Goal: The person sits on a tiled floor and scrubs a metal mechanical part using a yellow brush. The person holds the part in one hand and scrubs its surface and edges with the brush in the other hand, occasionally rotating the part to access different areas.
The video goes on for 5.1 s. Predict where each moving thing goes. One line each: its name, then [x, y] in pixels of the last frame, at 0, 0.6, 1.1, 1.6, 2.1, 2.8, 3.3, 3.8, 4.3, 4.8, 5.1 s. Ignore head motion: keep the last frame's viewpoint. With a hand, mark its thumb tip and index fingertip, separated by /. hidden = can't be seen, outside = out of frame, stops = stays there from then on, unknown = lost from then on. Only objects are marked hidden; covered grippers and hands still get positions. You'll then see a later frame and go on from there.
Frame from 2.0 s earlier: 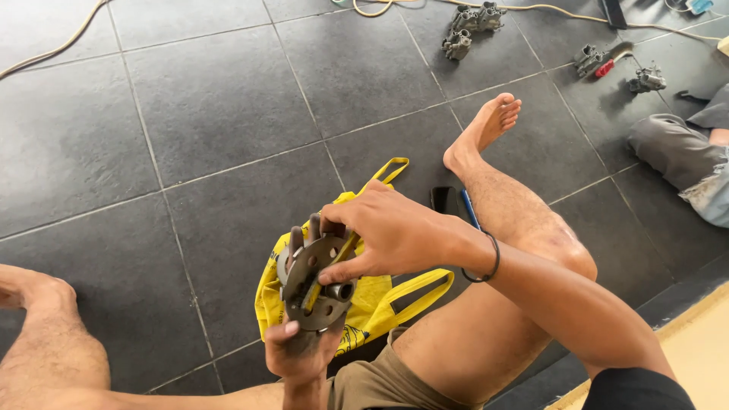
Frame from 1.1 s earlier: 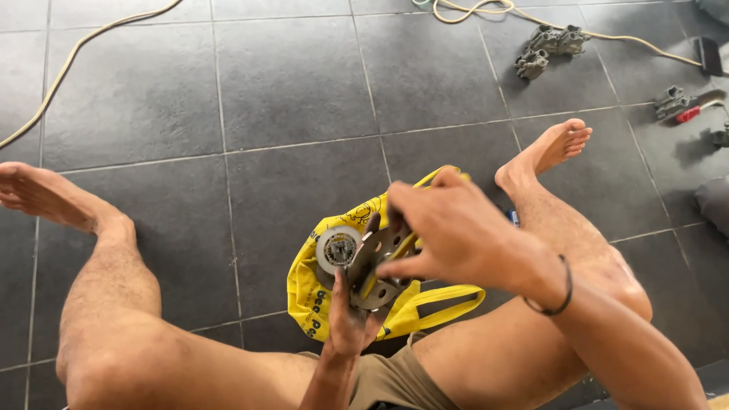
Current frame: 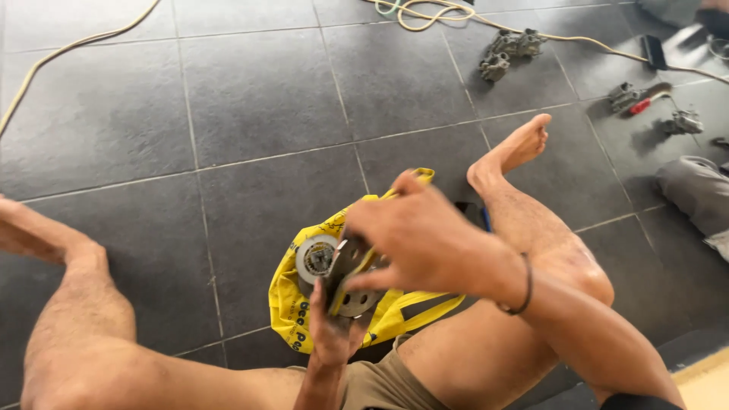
yellow brush: [367, 257] [372, 252] [387, 216] [365, 240] [363, 261] [383, 215] [380, 243] [382, 252] [396, 223] [388, 246] [386, 246]
left hand: [319, 279]/[351, 244] [313, 280]/[346, 251] [309, 281]/[344, 250] [305, 281]/[337, 251] [311, 284]/[345, 250] [315, 278]/[343, 223] [320, 276]/[351, 231] [323, 279]/[355, 227] [321, 277]/[354, 222] [331, 279]/[361, 224] [328, 280]/[359, 226]
right hand: [348, 289]/[359, 242] [343, 288]/[363, 242] [352, 249]/[384, 206] [337, 277]/[355, 231] [340, 289]/[363, 249] [351, 250]/[377, 202] [353, 284]/[368, 235] [362, 283]/[378, 241] [367, 256]/[394, 216] [370, 278]/[388, 236] [366, 278]/[385, 240]

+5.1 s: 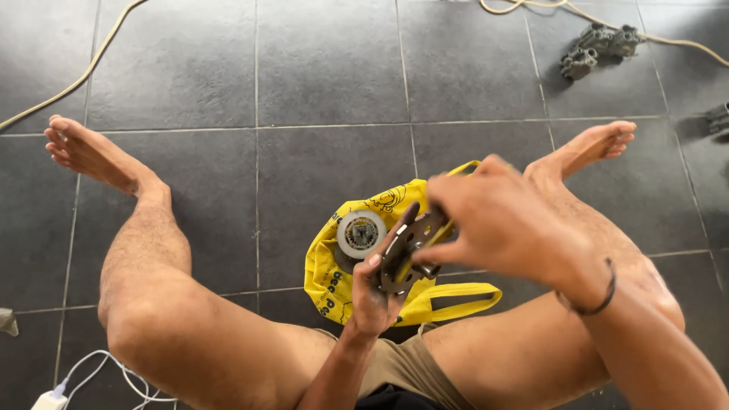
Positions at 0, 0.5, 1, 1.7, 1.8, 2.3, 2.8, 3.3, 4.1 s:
yellow brush: [442, 231] [451, 230] [463, 210] [444, 227] [444, 224] [432, 240] [463, 206] [446, 221] [438, 239]
right hand: [415, 258]/[442, 224] [417, 261]/[442, 226] [421, 242]/[465, 199] [411, 257]/[438, 215] [411, 254]/[437, 209] [406, 266]/[424, 226] [423, 239]/[461, 187] [411, 258]/[440, 203] [407, 263]/[433, 220]

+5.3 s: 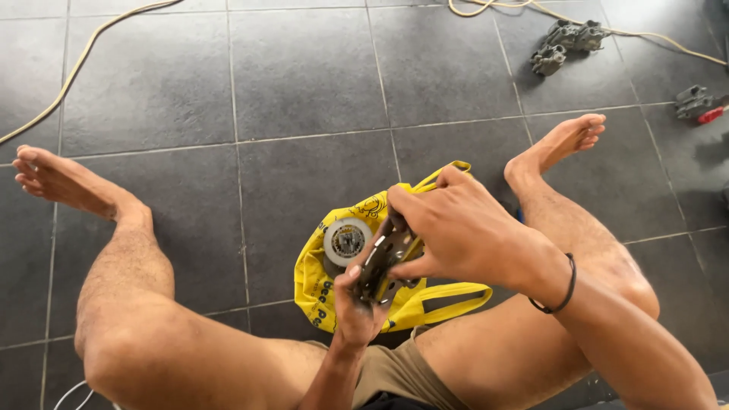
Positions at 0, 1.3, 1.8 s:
yellow brush: [415, 244] [434, 209] [420, 218]
left hand: [356, 263]/[391, 220] [353, 259]/[385, 208] [346, 256]/[379, 206]
right hand: [390, 273]/[411, 223] [396, 247]/[424, 186] [387, 252]/[409, 188]

